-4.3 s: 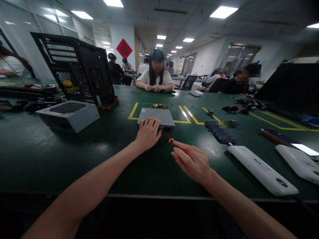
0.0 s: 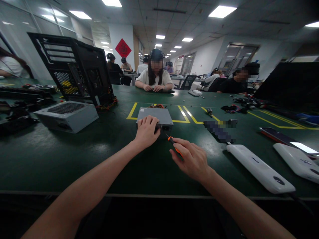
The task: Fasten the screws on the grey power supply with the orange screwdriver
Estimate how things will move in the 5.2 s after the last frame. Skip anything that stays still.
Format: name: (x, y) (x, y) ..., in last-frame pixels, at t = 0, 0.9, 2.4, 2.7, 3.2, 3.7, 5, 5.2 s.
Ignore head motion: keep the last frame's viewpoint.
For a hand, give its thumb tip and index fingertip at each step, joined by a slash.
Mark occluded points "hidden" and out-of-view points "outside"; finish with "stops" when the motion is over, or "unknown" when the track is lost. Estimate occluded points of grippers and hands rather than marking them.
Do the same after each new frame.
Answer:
orange and black screwdriver: (173, 143) (183, 143) (178, 154) (179, 153) (178, 153) (178, 153) (181, 145) (180, 144)
left hand: (159, 129)/(159, 122) (156, 134)/(159, 134) (162, 131)/(164, 134) (162, 132)/(164, 135) (164, 133)/(164, 136) (161, 132)/(163, 136) (163, 136)/(165, 135) (160, 132)/(164, 131)
right hand: (173, 152)/(173, 146) (185, 147)/(185, 147) (179, 165)/(180, 170) (180, 164)/(181, 170) (178, 164)/(180, 172) (179, 162)/(179, 169) (179, 153)/(180, 157) (179, 153)/(179, 156)

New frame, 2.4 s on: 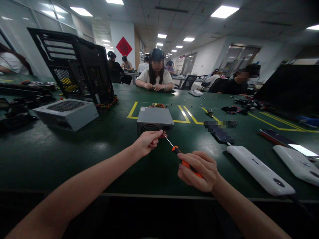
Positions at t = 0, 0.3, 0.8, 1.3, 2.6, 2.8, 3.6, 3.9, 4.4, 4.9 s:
orange and black screwdriver: (179, 154) (180, 153) (179, 153) (179, 153) (182, 145) (181, 145) (180, 144) (177, 146) (172, 149) (170, 148)
left hand: (163, 131)/(165, 134) (163, 132)/(165, 134) (164, 132)/(164, 135) (161, 132)/(164, 135) (163, 136)/(166, 135) (161, 132)/(165, 130) (156, 127)/(160, 122) (156, 127)/(159, 123) stops
right hand: (180, 166)/(181, 170) (181, 164)/(182, 170) (179, 165)/(181, 173) (180, 163)/(180, 169) (180, 154)/(181, 157) (180, 153)/(180, 156) (177, 153)/(175, 152) (176, 160)/(171, 155) (168, 169)/(168, 159) (167, 171)/(167, 156)

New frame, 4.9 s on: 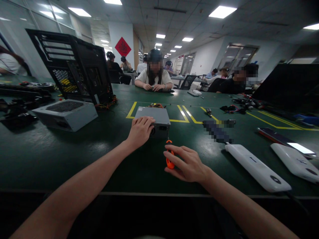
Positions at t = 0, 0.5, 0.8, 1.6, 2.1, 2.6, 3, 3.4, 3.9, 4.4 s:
orange and black screwdriver: (169, 147) (170, 146) (170, 146) (174, 143) stops
right hand: (166, 169)/(165, 155) (168, 167)/(167, 153) (169, 167)/(166, 152) (172, 158)/(172, 154) (174, 154)/(169, 151) stops

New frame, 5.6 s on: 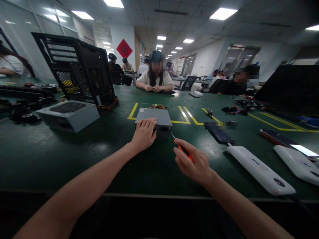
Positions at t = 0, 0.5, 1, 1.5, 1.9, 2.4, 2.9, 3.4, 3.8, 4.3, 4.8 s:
right hand: (178, 153)/(174, 151) (177, 153)/(173, 149) (176, 155)/(173, 151) (176, 157)/(172, 152) (176, 155)/(172, 152) (175, 155)/(172, 154) (175, 160)/(170, 156) (171, 163)/(168, 158) (170, 162)/(168, 159) (172, 159)/(168, 156) (173, 161)/(170, 158)

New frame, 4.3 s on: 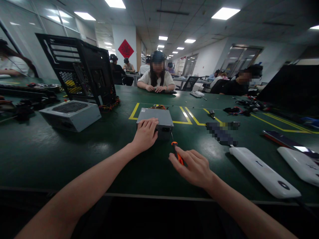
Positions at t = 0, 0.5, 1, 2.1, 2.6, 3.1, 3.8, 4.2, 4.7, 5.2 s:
right hand: (174, 160)/(170, 157) (175, 162)/(172, 159) (173, 165)/(172, 161) (171, 164)/(169, 158) (168, 172)/(170, 163) stops

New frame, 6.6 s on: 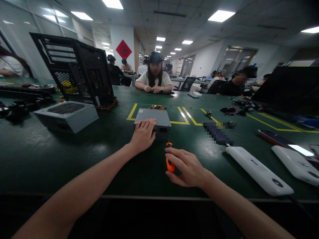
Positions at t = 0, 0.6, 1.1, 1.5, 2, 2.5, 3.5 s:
orange and black screwdriver: (169, 149) (170, 149) (172, 147) (176, 144) (178, 144) (178, 145) (180, 146)
right hand: (167, 172)/(166, 158) (167, 171)/(167, 160) (169, 166)/(171, 159) (176, 155)/(174, 154) (177, 153)/(175, 150) (177, 154)/(174, 150) (181, 155)/(181, 149)

